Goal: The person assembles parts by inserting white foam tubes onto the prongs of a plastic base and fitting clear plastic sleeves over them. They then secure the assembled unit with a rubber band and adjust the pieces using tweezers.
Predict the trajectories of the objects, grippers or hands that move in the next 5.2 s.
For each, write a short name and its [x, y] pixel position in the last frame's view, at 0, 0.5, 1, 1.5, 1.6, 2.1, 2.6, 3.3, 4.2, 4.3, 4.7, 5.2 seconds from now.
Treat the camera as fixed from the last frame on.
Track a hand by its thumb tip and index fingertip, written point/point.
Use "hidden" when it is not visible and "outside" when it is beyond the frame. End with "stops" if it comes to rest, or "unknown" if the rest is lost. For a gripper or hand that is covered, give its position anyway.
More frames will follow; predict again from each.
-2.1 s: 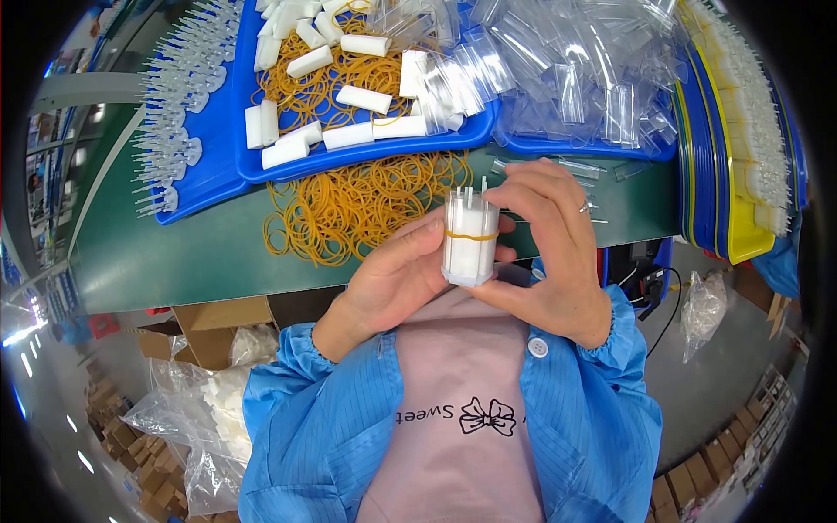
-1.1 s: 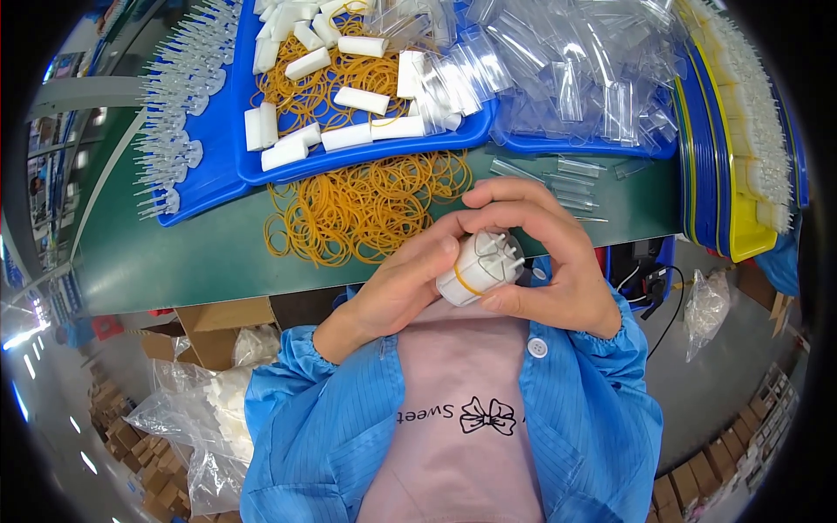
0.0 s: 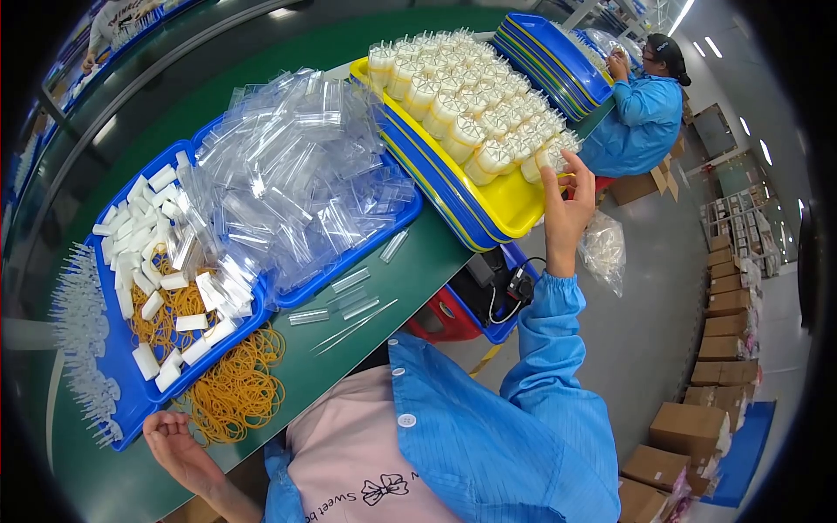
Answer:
pronged plastic base: [107, 431] [107, 431] [107, 431] [97, 440] [99, 444] [100, 470] [150, 466] [207, 446] [184, 430] [161, 435] [155, 439] [178, 421]
white foam tube: [191, 322] [191, 322] [191, 322] [191, 322] [191, 322] [191, 322] [178, 355] [211, 377] [188, 397] [167, 397] [174, 400] [188, 397]
white foam tube: [174, 281] [174, 281] [174, 281] [174, 281] [174, 281] [174, 281] [174, 281] [174, 281] [174, 281] [174, 281] [137, 288] [136, 340]
left hand: [155, 434]/[156, 414] [129, 448]/[127, 433] [115, 420]/[102, 416] [109, 435]/[106, 442] [105, 444]/[103, 448] [116, 476]/[106, 463] [174, 456]/[170, 453] [224, 457]/[210, 444] [205, 434]/[185, 421] [189, 433]/[174, 424] [180, 435]/[167, 422] [202, 426]/[183, 423]
right hand: [545, 169]/[562, 154] [569, 188]/[579, 178] [405, 256]/[391, 246] [415, 263]/[411, 242] [411, 261]/[408, 241] [214, 339]/[209, 331] [188, 355]/[184, 351] [217, 361]/[205, 355] [194, 362]/[152, 339] [166, 307]/[130, 294] [152, 293]/[124, 277] [130, 319]/[125, 309]

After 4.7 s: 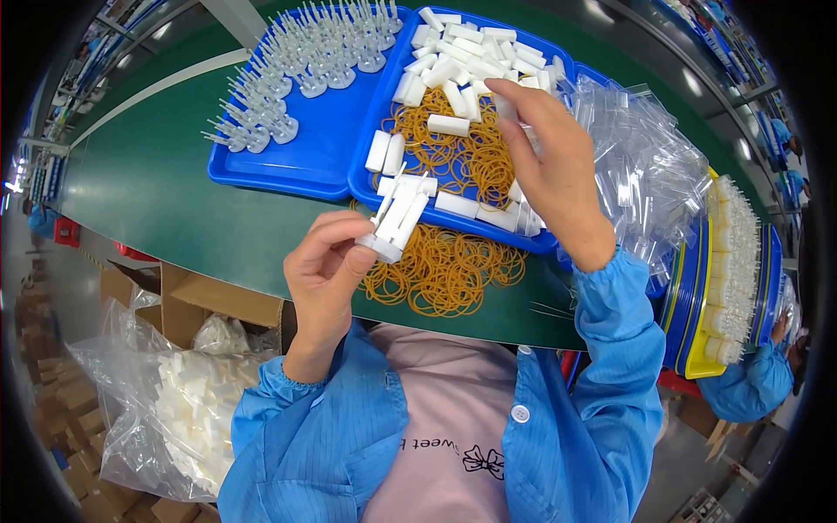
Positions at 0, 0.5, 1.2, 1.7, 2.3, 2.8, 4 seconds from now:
pronged plastic base: [386, 238] [433, 251] [430, 263] [392, 237] [392, 232] [414, 233] [331, 219]
white foam tube: [408, 217] [457, 240] [461, 254] [415, 217] [416, 211] [436, 215] hidden
white foam tube: [505, 107] [477, 142] [448, 243] [402, 210] [403, 206] hidden hidden
white foam tube: [449, 126] [449, 126] [449, 126] [447, 129] [461, 121] [447, 154] hidden
left hand: [371, 249]/[366, 223] [425, 272]/[428, 255] [414, 268]/[404, 236] [378, 244]/[381, 224] [376, 239]/[383, 217] [400, 242]/[413, 225] [317, 229]/[314, 205]
right hand: [502, 126]/[498, 84] [509, 127]/[480, 104] [465, 208]/[455, 201] [471, 131]/[465, 119] [478, 116]/[468, 106] [459, 120]/[445, 134] [397, 158]/[403, 137]

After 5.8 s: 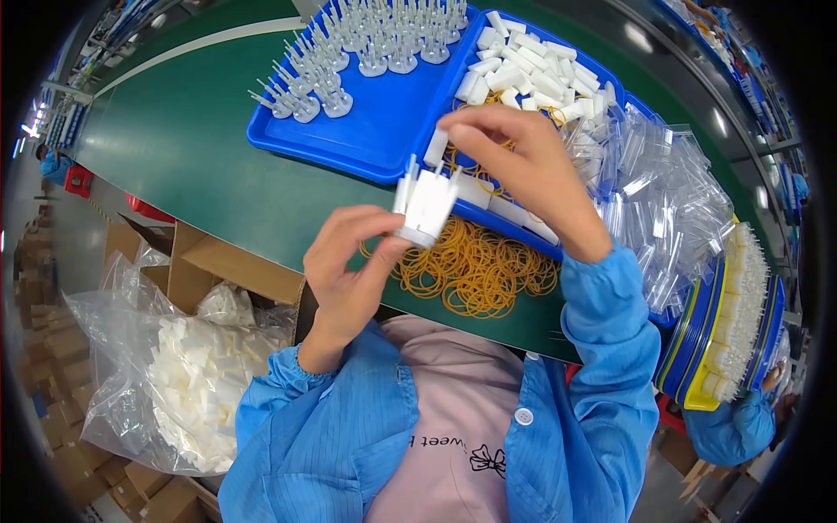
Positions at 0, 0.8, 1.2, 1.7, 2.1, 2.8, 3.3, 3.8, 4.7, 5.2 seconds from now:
pronged plastic base: [417, 229] [412, 240] [415, 241] [418, 241] [423, 252] [443, 258] [466, 289] [443, 240] [435, 238] [524, 323]
white foam tube: [437, 146] [453, 130] [437, 154] [434, 174] [426, 225] [442, 232] [458, 267] hidden hidden hidden
left hand: [408, 242]/[401, 222] [396, 250]/[401, 234] [402, 257]/[414, 240] [405, 258]/[418, 241] [413, 263]/[406, 247] [436, 270]/[404, 225] [468, 313]/[435, 183] [436, 241]/[422, 178] [424, 240]/[417, 179] [521, 337]/[532, 259]
right hand: [456, 137]/[454, 138] [467, 115]/[454, 102] [453, 131]/[434, 119] [448, 144]/[433, 139] [442, 198]/[445, 194] [461, 206]/[460, 199] [474, 244]/[473, 234] [577, 216]/[589, 191] [574, 322]/[585, 289] [634, 340]/[660, 287]

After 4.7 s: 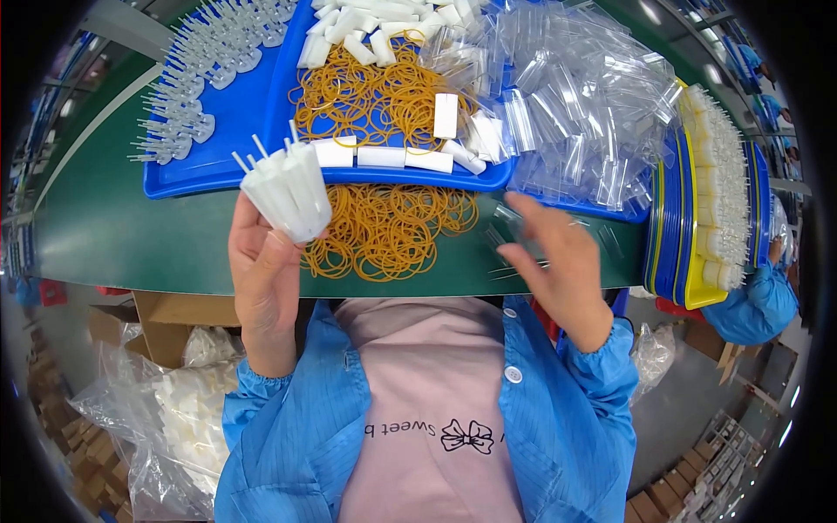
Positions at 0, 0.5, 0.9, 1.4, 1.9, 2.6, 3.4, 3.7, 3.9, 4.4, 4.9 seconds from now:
pronged plastic base: [301, 222] [427, 278] [427, 280] [425, 273] [419, 275] [407, 275] [405, 265] [411, 255] [412, 254] [394, 232] [390, 235]
clear plastic sleeve: hidden [560, 240] [542, 243] [550, 234] [512, 255] [496, 258] [486, 233] [490, 224] [493, 223] [490, 207] [495, 220]
left hand: [276, 233]/[272, 170] [427, 296]/[415, 202] [427, 295]/[411, 198] [433, 304]/[423, 235] [433, 302]/[431, 252] [423, 296]/[438, 263] [419, 277]/[431, 241] [423, 269]/[444, 242] [423, 270]/[439, 238] [403, 268]/[359, 196] [392, 260]/[377, 202]
right hand: [514, 251]/[510, 210] [568, 263]/[584, 182] [546, 264]/[591, 179] [552, 247]/[583, 185] [498, 275]/[549, 215] [489, 266]/[528, 223] [489, 234]/[510, 196] [494, 219]/[507, 190] [492, 217]/[507, 192] [507, 204]/[508, 178] [506, 222]/[512, 202]

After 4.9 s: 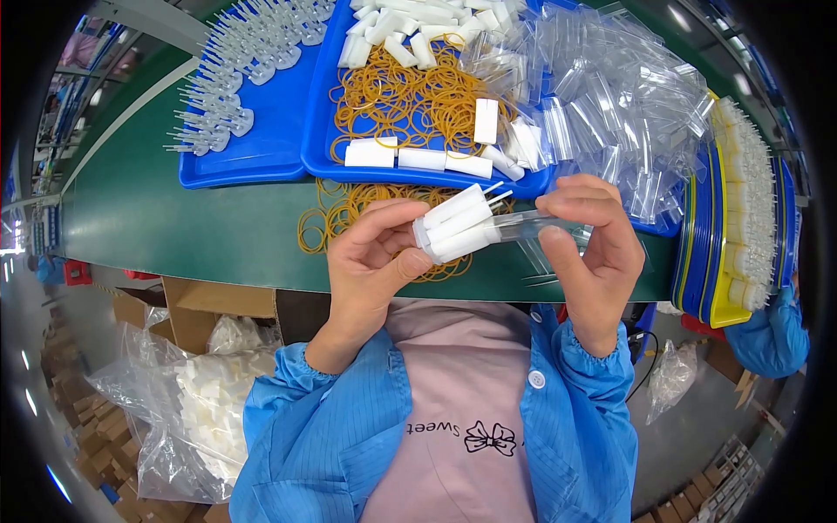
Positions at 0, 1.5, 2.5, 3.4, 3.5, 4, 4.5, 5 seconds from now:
pronged plastic base: [430, 235] [449, 266] [415, 243] [464, 280] [463, 279] [469, 283] [470, 279] [468, 269]
clear plastic sleeve: [534, 228] [486, 276] [455, 249] hidden hidden hidden hidden hidden
left hand: [430, 260]/[418, 202] [449, 291]/[441, 238] [412, 272]/[405, 206] [475, 314]/[468, 248] [477, 311]/[470, 245] [476, 319]/[487, 264] [481, 317]/[491, 262] [472, 301]/[507, 268]
right hand: [543, 229]/[551, 211] [508, 279]/[521, 259] [547, 271]/[553, 227] [573, 249]/[583, 214] [566, 252]/[578, 215] [552, 278]/[587, 241] [548, 275]/[580, 232] [551, 269]/[573, 225]

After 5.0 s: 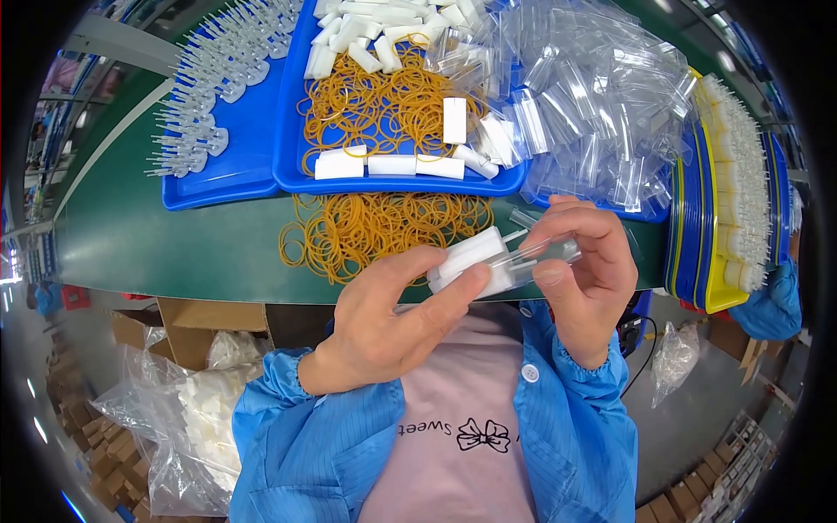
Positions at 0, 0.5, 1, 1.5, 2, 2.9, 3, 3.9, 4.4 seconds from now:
pronged plastic base: [442, 275] [442, 273] [441, 266] [447, 264] [442, 245] [439, 275] [440, 278] [407, 246] [417, 258]
clear plastic sleeve: [536, 260] [541, 256] [543, 243] [531, 237] [537, 245] [506, 284] [495, 289] [465, 256] [469, 267]
clear plastic sleeve: [526, 220] [526, 220] [526, 220] [526, 220] [526, 220] [526, 220] [526, 220] [532, 225] [564, 247]
left hand: [451, 305]/[480, 272] [460, 311]/[436, 243] [464, 303]/[470, 259] [464, 292]/[489, 258] [446, 271]/[431, 198] [444, 310]/[431, 240] [445, 316]/[433, 248] [411, 272]/[402, 213] [417, 282]/[403, 220]
right hand: [525, 270]/[547, 222] [523, 268]/[548, 222] [523, 269]/[562, 213] [528, 246]/[553, 205] [528, 253]/[565, 213] [525, 284]/[540, 269] [523, 290]/[541, 275] [555, 246]/[561, 228] [561, 258]/[587, 213]

